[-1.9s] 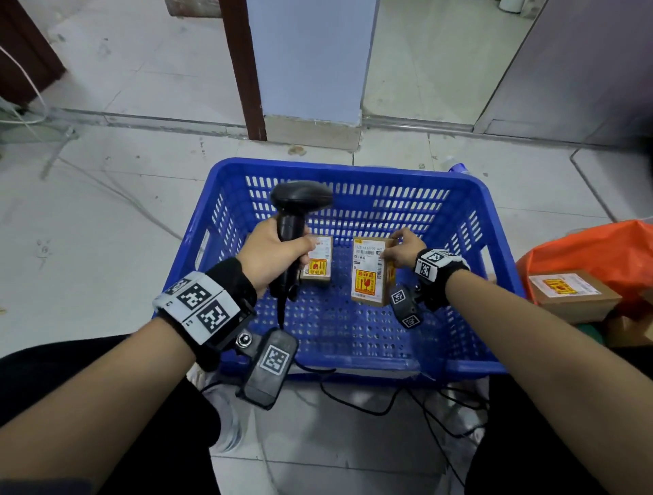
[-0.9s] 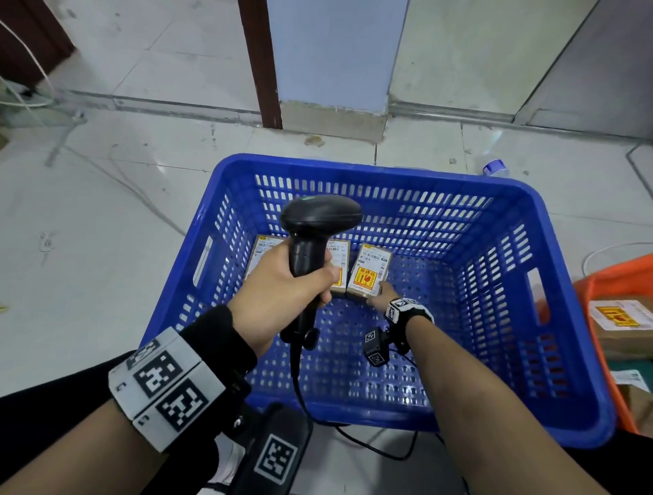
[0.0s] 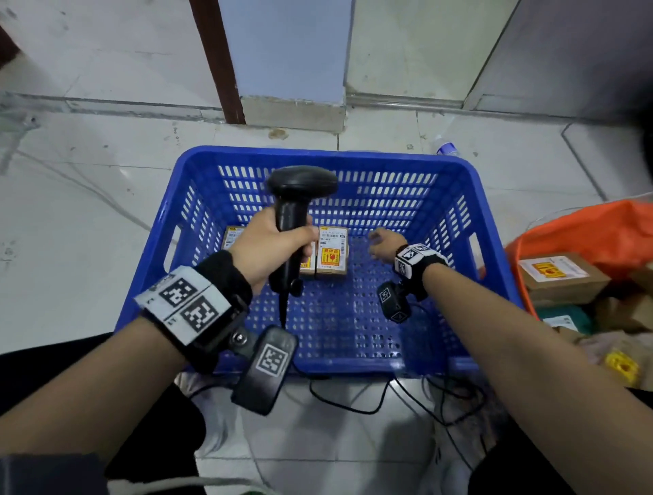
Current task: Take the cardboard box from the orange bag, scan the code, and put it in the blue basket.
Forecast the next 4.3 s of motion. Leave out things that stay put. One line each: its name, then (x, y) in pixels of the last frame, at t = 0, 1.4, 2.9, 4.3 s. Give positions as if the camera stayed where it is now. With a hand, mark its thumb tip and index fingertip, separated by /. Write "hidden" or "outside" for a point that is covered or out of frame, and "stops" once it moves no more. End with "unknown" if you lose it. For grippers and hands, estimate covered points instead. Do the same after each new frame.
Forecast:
black handheld barcode scanner: (293, 212) (513, 210) (337, 230) (331, 253)
small cardboard box with white label: hidden hidden (416, 244) (373, 255)
left hand: (317, 231)/(314, 225) (523, 233)/(530, 229) (353, 256)/(349, 249) (345, 276)/(341, 269)
right hand: (371, 249)/(369, 242) (604, 318)/(620, 321) (431, 227)/(437, 198) (390, 238)/(395, 212)

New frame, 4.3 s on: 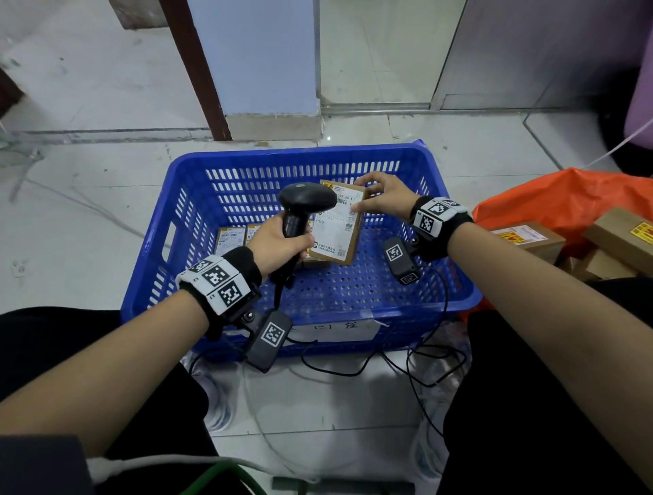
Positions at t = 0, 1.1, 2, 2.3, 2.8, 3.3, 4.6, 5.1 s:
black handheld barcode scanner: (298, 219) (291, 210) (279, 212) (280, 210) (327, 204) (367, 238) (372, 237) (374, 233)
small cardboard box with white label: (337, 223) (360, 251) (344, 240) stops
small cardboard box with white label and yellow sticker: hidden hidden hidden hidden hidden hidden (609, 283) (577, 276)
left hand: (312, 239)/(308, 233) (306, 224)/(302, 218) (297, 224)/(294, 220) (298, 222)/(295, 219) (347, 221)/(343, 214) (382, 254)/(377, 252) (389, 254)/(385, 255) (391, 250)/(388, 248)
right hand: (353, 211)/(357, 189) (368, 241)/(370, 230) (349, 265)/(348, 253) (351, 260)/(349, 240) (410, 209)/(406, 204) (553, 299)/(562, 291) (559, 285)/(594, 272) (562, 277)/(586, 285)

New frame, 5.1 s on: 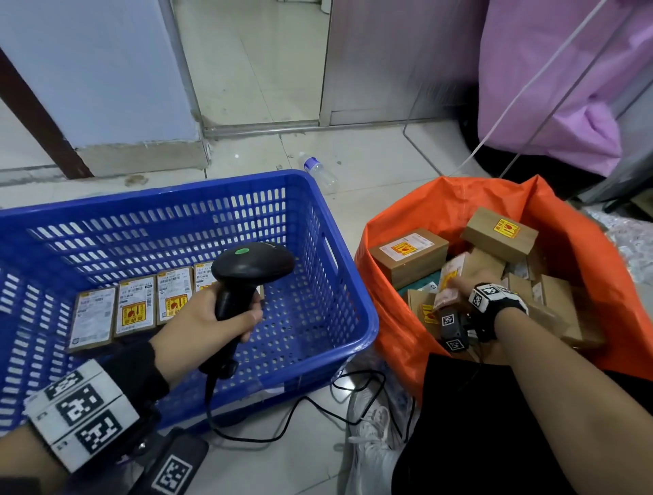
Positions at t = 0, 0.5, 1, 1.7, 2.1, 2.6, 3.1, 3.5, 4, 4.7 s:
black handheld barcode scanner: (238, 294) (190, 261) (118, 287) (124, 305) (117, 300) (132, 294) (152, 282) (140, 290) (131, 290) (126, 275)
small cardboard box with white label and yellow sticker: (461, 280) (335, 231) (225, 261) (221, 274) (259, 258) (286, 267) (277, 270) (275, 269) (272, 266) (275, 272)
left hand: (262, 311)/(259, 308) (220, 280)/(214, 271) (153, 301)/(143, 295) (156, 322)/(148, 318) (150, 316)/(142, 311) (160, 307)/(152, 303) (180, 293)/(173, 288) (168, 300)/(163, 296) (160, 301)/(155, 295) (164, 291)/(157, 280)
right hand: (450, 283)/(470, 286) (342, 242)/(342, 231) (225, 273)/(249, 249) (228, 282)/(247, 259) (257, 262)/(280, 244) (285, 267)/(310, 242) (281, 284)/(289, 268) (274, 292)/(279, 269) (255, 288)/(268, 254) (295, 249)/(300, 212)

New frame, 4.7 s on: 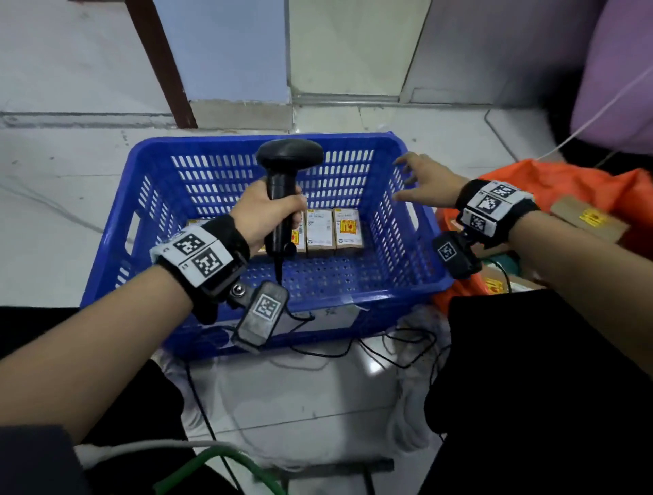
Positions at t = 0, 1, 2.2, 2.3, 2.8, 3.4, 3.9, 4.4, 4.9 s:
black handheld barcode scanner: (282, 184) (424, 198) (339, 173) (312, 172) (235, 170) (209, 172) (216, 172) (226, 172) (232, 169)
cardboard box with handwritten numbers: hidden hidden (449, 177) (411, 179) (318, 191) (276, 188) (299, 183) (297, 180) (293, 180)
left hand: (304, 202)/(301, 193) (444, 217)/(434, 212) (369, 203)/(357, 187) (341, 196)/(332, 186) (261, 187)/(259, 179) (239, 184)/(235, 180) (245, 186)/(241, 180) (253, 188)/(249, 181) (260, 185)/(256, 177)
right hand: (392, 196)/(399, 166) (502, 285)/(510, 273) (463, 174)/(478, 164) (427, 173)/(440, 161) (348, 195)/(333, 153) (286, 192)/(301, 154) (319, 191)/(324, 148) (321, 198)/(310, 156) (309, 161)/(297, 170)

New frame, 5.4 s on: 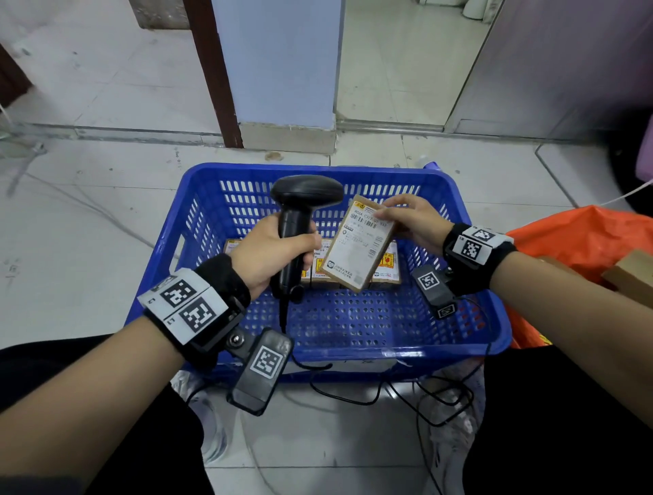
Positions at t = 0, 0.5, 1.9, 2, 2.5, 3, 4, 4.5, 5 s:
black handheld barcode scanner: (296, 221) (317, 251) (226, 221) (213, 232) (139, 260) (145, 247) (405, 234) (554, 264) (537, 269)
cardboard box with handwritten numbers: (359, 243) (359, 238) (278, 278) (262, 295) (229, 316) (234, 314) hidden hidden hidden
left hand: (321, 240)/(318, 233) (333, 268)/(329, 263) (252, 241)/(245, 233) (237, 249)/(230, 243) (171, 266)/(165, 264) (174, 251)/(175, 250) (425, 258)/(424, 249) (576, 288)/(563, 284) (556, 293)/(554, 289)
right hand: (374, 218)/(381, 208) (374, 214)/(381, 212) (278, 249)/(290, 242) (259, 263)/(272, 255) (231, 291)/(243, 286) (238, 310)/(245, 306) (435, 241)/(437, 242) outside (636, 356)/outside

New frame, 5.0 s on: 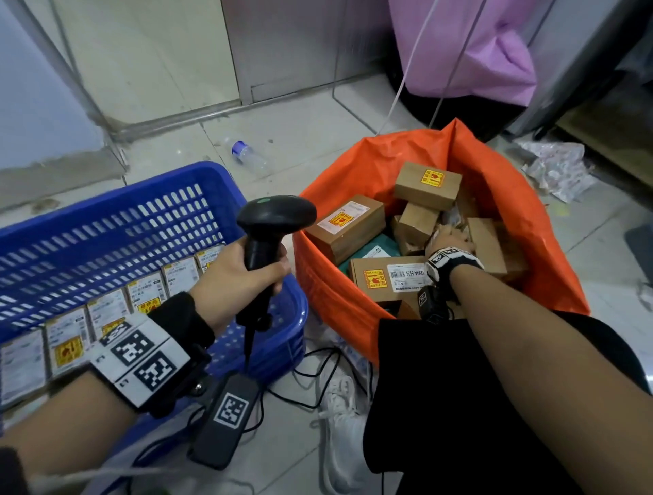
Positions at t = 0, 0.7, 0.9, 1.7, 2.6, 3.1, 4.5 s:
black handheld barcode scanner: (264, 248) (124, 256) (29, 277) outside outside outside (21, 305)
small cardboard box with white label: (445, 245) (305, 218) (252, 210) (54, 293) (46, 307) (82, 385) hidden
left hand: (291, 263)/(288, 260) (165, 273)/(157, 265) (84, 288)/(70, 283) outside outside outside (71, 312)/(58, 314)
right hand: (432, 252)/(446, 237) (316, 237)/(329, 228) (266, 218)/(268, 211) (72, 310)/(93, 291) (69, 319)/(84, 301) (94, 385)/(114, 369) (150, 258)/(156, 260)

